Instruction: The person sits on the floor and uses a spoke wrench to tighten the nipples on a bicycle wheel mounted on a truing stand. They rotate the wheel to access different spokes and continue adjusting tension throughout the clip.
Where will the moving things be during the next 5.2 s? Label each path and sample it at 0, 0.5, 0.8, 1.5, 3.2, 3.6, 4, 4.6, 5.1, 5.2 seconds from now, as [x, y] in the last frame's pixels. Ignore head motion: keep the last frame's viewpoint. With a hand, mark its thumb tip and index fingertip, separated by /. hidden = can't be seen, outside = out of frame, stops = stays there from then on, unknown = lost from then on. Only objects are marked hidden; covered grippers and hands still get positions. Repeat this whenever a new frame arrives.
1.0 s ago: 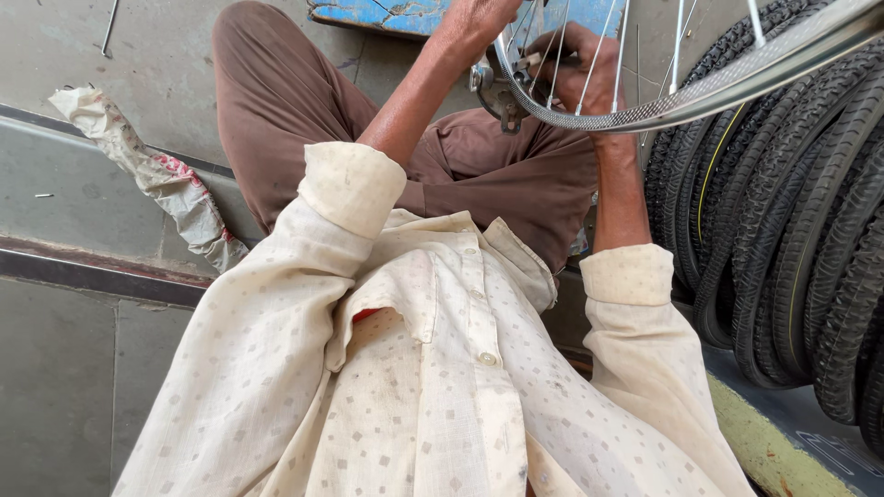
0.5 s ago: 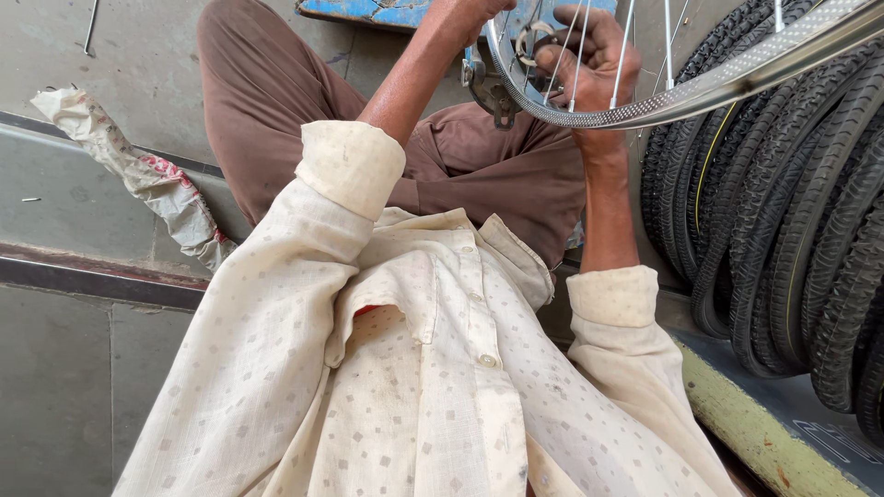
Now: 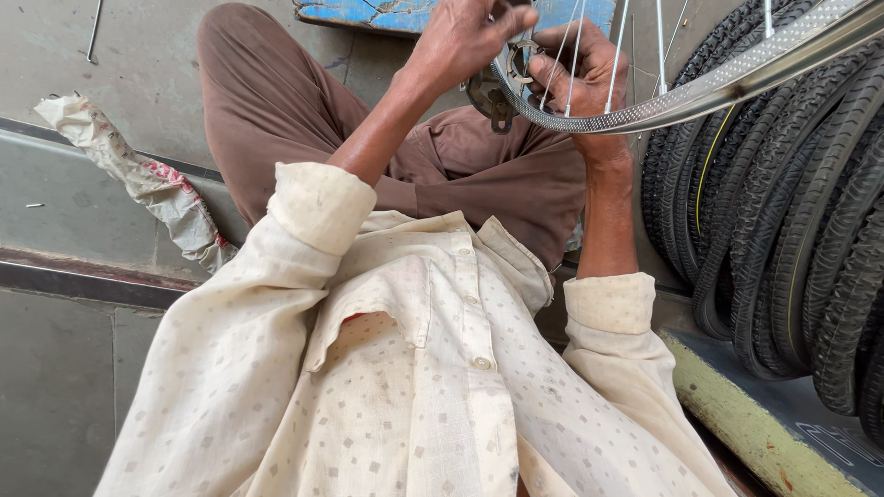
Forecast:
silver spoked bicycle wheel: [663, 54] [668, 49] outside outside [665, 53] [660, 70] [660, 70] [666, 90] stops
right hand: [530, 60]/[537, 47] [537, 69]/[544, 47] [548, 66]/[541, 53] [537, 53]/[537, 27] [750, 130]/[735, 102] [526, 172]/[527, 152] [508, 184]/[508, 167] [557, 169]/[556, 147] [568, 154]/[570, 140] [568, 155]/[568, 141]

